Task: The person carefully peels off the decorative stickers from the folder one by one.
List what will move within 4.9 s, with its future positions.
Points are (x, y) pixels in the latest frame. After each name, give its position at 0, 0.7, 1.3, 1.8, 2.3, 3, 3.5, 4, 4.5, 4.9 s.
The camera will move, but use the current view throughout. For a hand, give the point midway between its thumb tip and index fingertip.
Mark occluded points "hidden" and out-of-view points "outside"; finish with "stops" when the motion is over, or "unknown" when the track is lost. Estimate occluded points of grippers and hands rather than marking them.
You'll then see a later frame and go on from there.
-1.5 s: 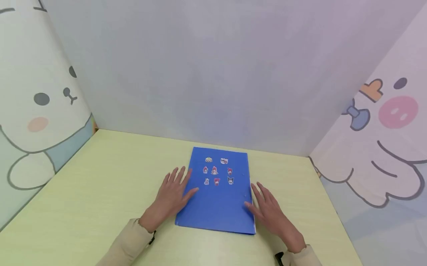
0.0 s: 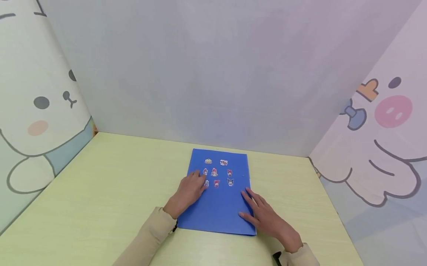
small white and lilac character sticker: (207, 184) (207, 184) (207, 183) (207, 182) (204, 182) (192, 177) (181, 176) stops
left hand: (205, 185) (207, 181) (206, 183) (206, 182) (204, 180) (189, 176) (178, 176) (175, 178) stops

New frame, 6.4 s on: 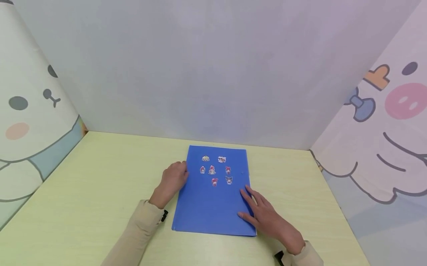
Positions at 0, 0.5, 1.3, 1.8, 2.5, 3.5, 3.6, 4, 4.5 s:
left hand: (185, 175) (196, 176) (208, 180) (213, 182) (215, 182) (214, 181) (214, 181) (213, 181) (210, 183)

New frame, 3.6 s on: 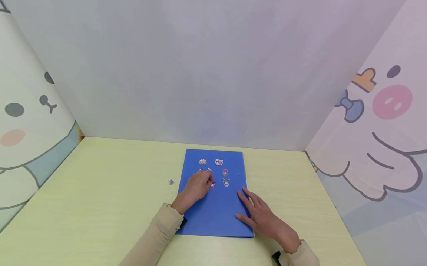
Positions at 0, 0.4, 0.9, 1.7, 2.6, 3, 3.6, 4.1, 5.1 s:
pink hooded bunny sticker: (212, 185) (212, 185) (209, 185) (202, 186) (186, 185) (180, 183) (170, 181) (164, 181) hidden
left hand: (211, 184) (210, 184) (208, 185) (201, 186) (185, 184) (179, 182) (168, 179) (162, 181) (162, 178)

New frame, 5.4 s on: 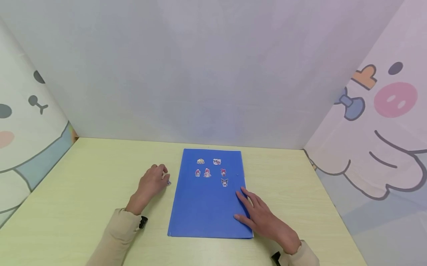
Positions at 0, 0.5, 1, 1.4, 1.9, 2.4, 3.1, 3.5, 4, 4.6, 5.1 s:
left hand: (165, 177) (178, 176) (190, 177) (199, 177) (207, 179) (215, 182) (223, 183) stops

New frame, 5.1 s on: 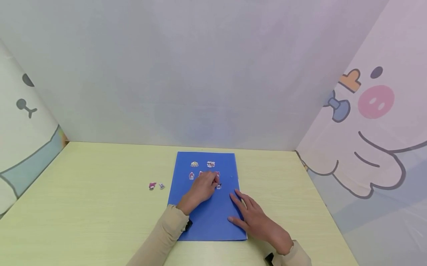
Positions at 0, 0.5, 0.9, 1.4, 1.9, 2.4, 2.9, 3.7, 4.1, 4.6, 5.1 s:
black-eared Kuromi sticker: (219, 186) (218, 186) (215, 185) (207, 184) (201, 184) (195, 183) (187, 180) (174, 177) (168, 176) (163, 175) (161, 175)
left hand: (216, 186) (215, 184) (211, 184) (204, 184) (198, 184) (192, 182) (184, 179) (169, 176) (164, 176) (159, 176) (156, 176)

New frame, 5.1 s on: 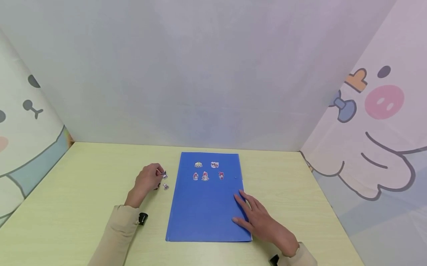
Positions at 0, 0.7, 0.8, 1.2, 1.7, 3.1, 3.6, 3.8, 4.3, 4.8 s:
left hand: (160, 177) (162, 175) (163, 175) (169, 172) (177, 172) (194, 178) stops

